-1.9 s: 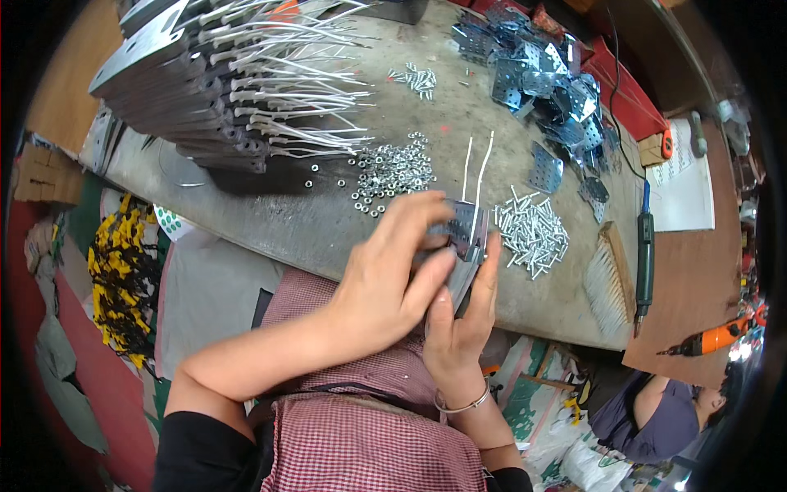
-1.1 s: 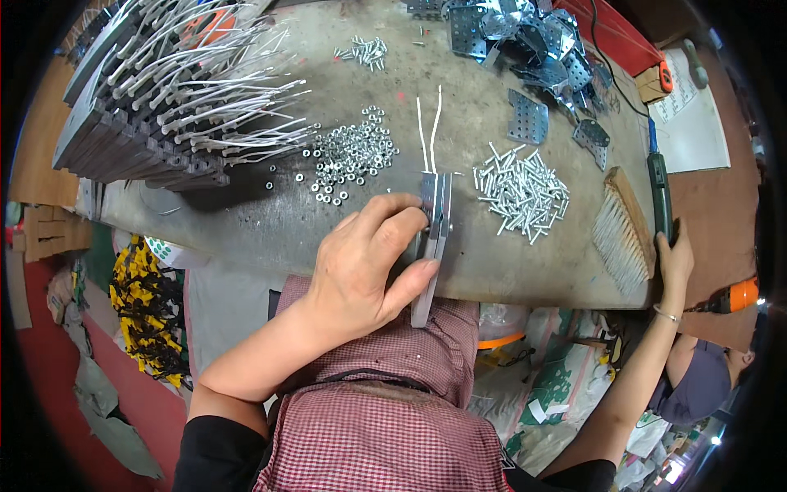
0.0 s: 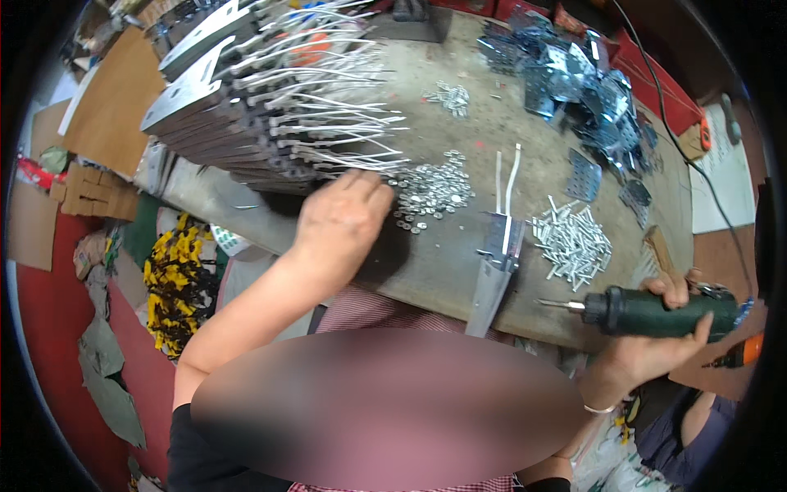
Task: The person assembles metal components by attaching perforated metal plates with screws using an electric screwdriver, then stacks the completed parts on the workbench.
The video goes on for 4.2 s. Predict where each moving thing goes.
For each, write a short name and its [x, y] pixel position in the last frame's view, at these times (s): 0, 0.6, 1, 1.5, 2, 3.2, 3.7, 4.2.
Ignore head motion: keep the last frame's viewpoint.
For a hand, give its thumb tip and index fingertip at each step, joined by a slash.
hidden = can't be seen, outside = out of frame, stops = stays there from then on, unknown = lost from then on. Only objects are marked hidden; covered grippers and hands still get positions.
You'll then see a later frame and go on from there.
green electric screwdriver: [658, 314] [615, 289] [613, 286] [615, 276] [629, 287] [613, 308] [607, 305] [611, 296]
gray metal component with white wires: [494, 273] [494, 284] [492, 285] [494, 281] [478, 289] [490, 278] stops
blue perforated metal plate: [497, 237] [497, 242] [496, 246] [495, 243] [479, 250] [487, 324] stops
left hand: [381, 210]/[384, 198] [477, 268]/[479, 258] [481, 273]/[482, 263] [483, 273]/[483, 266] [480, 304]/[466, 254] [363, 214]/[358, 202] [426, 275]/[429, 263] [472, 307]/[473, 299]
right hand: [704, 316]/[696, 273] [662, 293]/[649, 273] [663, 294]/[648, 273] [666, 302]/[654, 283] [659, 304]/[645, 275] [664, 312]/[657, 277] [661, 305]/[651, 275] [660, 300]/[646, 278]

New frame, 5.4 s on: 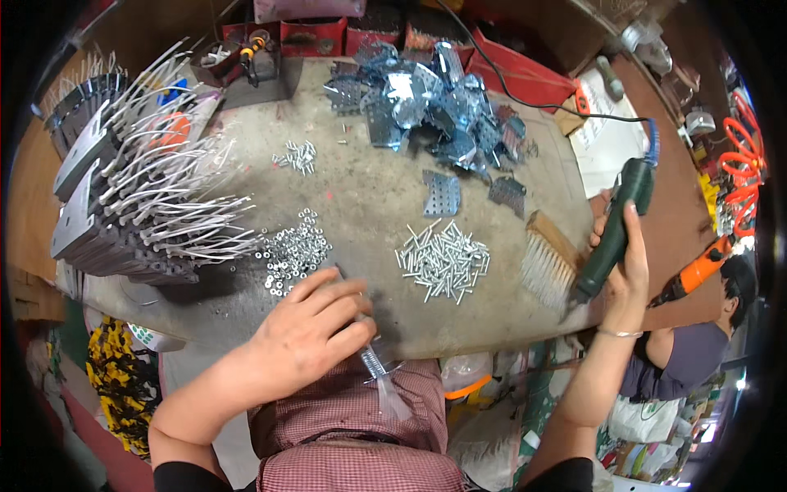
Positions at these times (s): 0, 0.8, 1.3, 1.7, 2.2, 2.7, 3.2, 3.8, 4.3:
green electric screwdriver: [615, 228] [594, 235] stops
gray metal component with white wires: [363, 342] [67, 237] hidden hidden hidden hidden hidden hidden hidden
gray metal component with white wires: [76, 212] [76, 212] [76, 212] [91, 323] [367, 384] [359, 343] [364, 338] [376, 342] [373, 355]
blue perforated metal plate: [507, 194] hidden hidden [532, 271] [381, 355] [364, 307] [372, 302] [387, 306] [385, 299]
left hand: [349, 332]/[366, 315] [79, 242]/[57, 223] [68, 246]/[45, 208] [106, 323]/[82, 276] [353, 355]/[360, 336] [351, 329]/[343, 282] [357, 323]/[352, 281] [371, 330]/[364, 296] [373, 346]/[366, 302]
right hand: [628, 202]/[603, 198] [537, 185]/[535, 169] [528, 189]/[532, 182] [555, 239]/[554, 241] [479, 309]/[489, 301] [487, 301]/[494, 299] [472, 305]/[474, 296] [422, 328]/[426, 316] [373, 346]/[367, 331]

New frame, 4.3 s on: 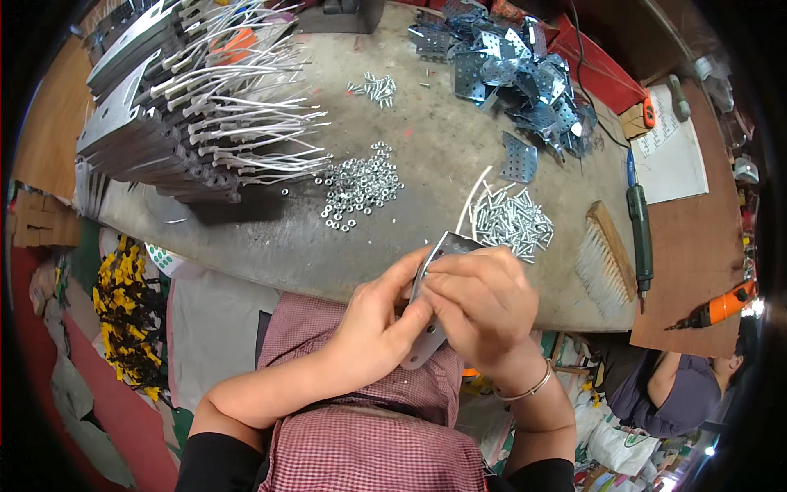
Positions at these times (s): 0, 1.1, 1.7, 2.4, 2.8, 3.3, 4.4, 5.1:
green electric screwdriver: [641, 240] [641, 240] [641, 240] [641, 240] [641, 240] [651, 221] [561, 267] [555, 268]
gray metal component with white wires: [428, 307] [436, 269] [438, 271] [432, 260] [426, 270] stops
blue perforated metal plate: [453, 248] [465, 223] [458, 229] [441, 222] [437, 228] [449, 227] stops
blue perforated metal plate: [519, 159] [423, 240] [430, 229] [427, 218] [425, 228] [431, 226] stops
left hand: [429, 298]/[427, 250] [391, 230]/[395, 218] [406, 211]/[416, 200] [432, 280]/[418, 233] [431, 297]/[415, 245] [329, 244]/[329, 206] [335, 250]/[338, 238] [414, 263]/[417, 250]
right hand: [431, 296]/[435, 277] [421, 302]/[474, 234] [422, 301]/[474, 238] [403, 298]/[458, 236] [628, 245]/[649, 220] [657, 250]/[666, 236] [614, 259]/[596, 234] [605, 260]/[587, 242]

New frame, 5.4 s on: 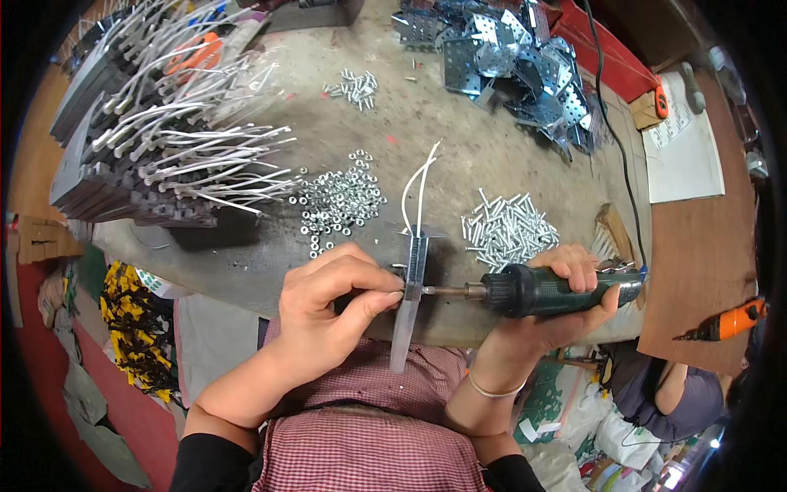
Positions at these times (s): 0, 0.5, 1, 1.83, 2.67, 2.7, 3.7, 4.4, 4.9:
green electric screwdriver: [556, 292] [561, 293] [561, 284] [564, 294] [556, 290] [554, 291] [672, 266] hidden hidden
gray metal component with white wires: [409, 301] [411, 297] [399, 297] [415, 274] [407, 278] [406, 279] [405, 281] [21, 243] [80, 172]
blue perforated metal plate: [423, 261] [422, 257] [408, 254] [438, 318] [420, 325] [419, 325] hidden hidden hidden
blue perforated metal plate: [412, 258] [411, 255] [391, 256] [416, 321] [405, 330] [404, 330] hidden hidden hidden
left hand: [393, 294]/[391, 285] [400, 304]/[389, 272] [396, 308]/[379, 254] [314, 257]/[305, 249] [387, 309]/[387, 298] [386, 310]/[386, 299] [388, 301]/[419, 282] [37, 247]/[21, 217] [86, 197]/[69, 179]
right hand: [619, 287]/[599, 267] [623, 293]/[607, 268] [610, 286]/[595, 253] [619, 282]/[606, 250] [616, 278]/[596, 255] [616, 279]/[596, 255] [704, 248]/[675, 214] [603, 151]/[607, 122] [662, 160]/[662, 152]

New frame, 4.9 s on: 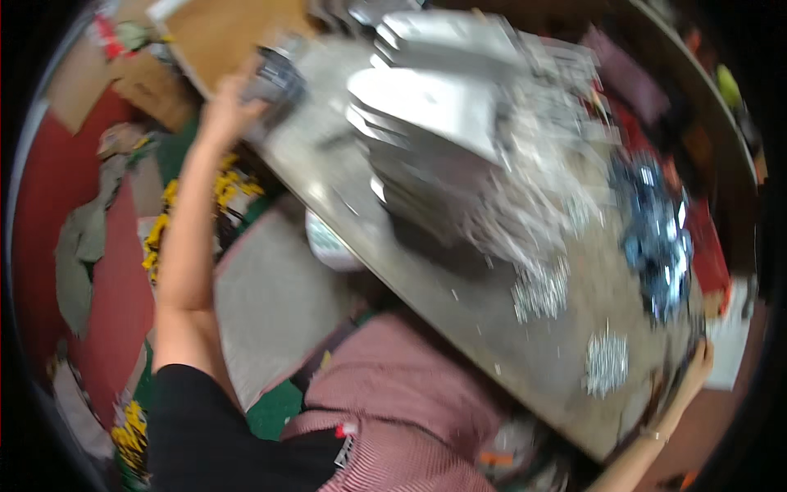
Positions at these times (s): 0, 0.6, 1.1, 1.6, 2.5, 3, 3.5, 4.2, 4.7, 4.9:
gray metal component with white wires: [424, 105] [454, 131] [514, 395] [536, 390] [547, 387] [546, 394] [528, 395] [555, 379] stops
blue perforated metal plate: hidden [524, 373] [557, 412] [563, 373] [572, 371] [574, 365] [566, 363] [584, 356] stops
left hand: [259, 103]/[251, 71] [438, 172]/[500, 90] [502, 393]/[531, 351] [549, 375]/[553, 341] [555, 380]/[561, 343] [555, 384]/[561, 357] [539, 386]/[549, 356] [632, 241]/[629, 219] [601, 262]/[591, 259] [548, 277]/[548, 270]
right hand: [701, 342]/[703, 336] [544, 372]/[540, 359] [544, 420]/[557, 400] [600, 391]/[609, 387] [574, 403]/[579, 399] [573, 389]/[585, 378] [546, 398]/[562, 378] [531, 389]/[584, 359] [538, 388]/[588, 360] [539, 387]/[589, 360]

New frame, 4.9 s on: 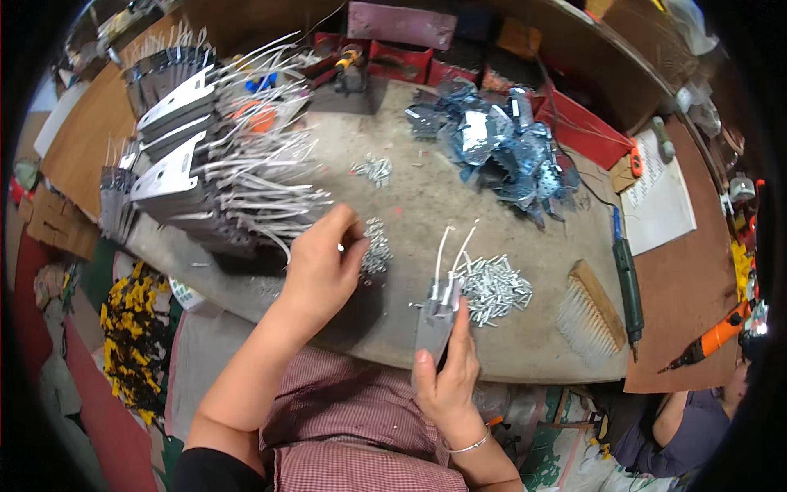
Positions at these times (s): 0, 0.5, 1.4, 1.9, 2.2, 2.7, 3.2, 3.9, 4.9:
green electric screwdriver: [627, 292] [627, 292] [627, 292] [627, 292] [636, 282] [669, 308] [553, 337] [536, 331] [532, 333]
gray metal component with white wires: [434, 332] [438, 333] [421, 333] [414, 331] [420, 329] [413, 329] [413, 329] [414, 331] [402, 334]
blue perforated metal plate: [454, 296] [460, 297] [441, 295] [428, 293] [436, 291] [430, 292] [430, 292] [427, 296] [416, 300]
blue perforated metal plate: hidden hidden [419, 289] [422, 288] [428, 286] [418, 289] [418, 289] [417, 295] [401, 301]
left hand: [362, 243]/[353, 237] [353, 286]/[370, 263] [396, 274]/[397, 268] [413, 340]/[408, 304] [422, 343]/[413, 302] [288, 313]/[289, 297] [367, 319]/[368, 309] [404, 321]/[404, 312] [403, 342]/[389, 304]
right hand: [420, 351]/[466, 302] [428, 351]/[472, 303] [409, 348]/[455, 295] [421, 379]/[449, 305] [637, 314]/[651, 293] [666, 317]/[665, 278] [604, 331]/[591, 311] [588, 322]/[572, 306] [582, 330]/[571, 307]

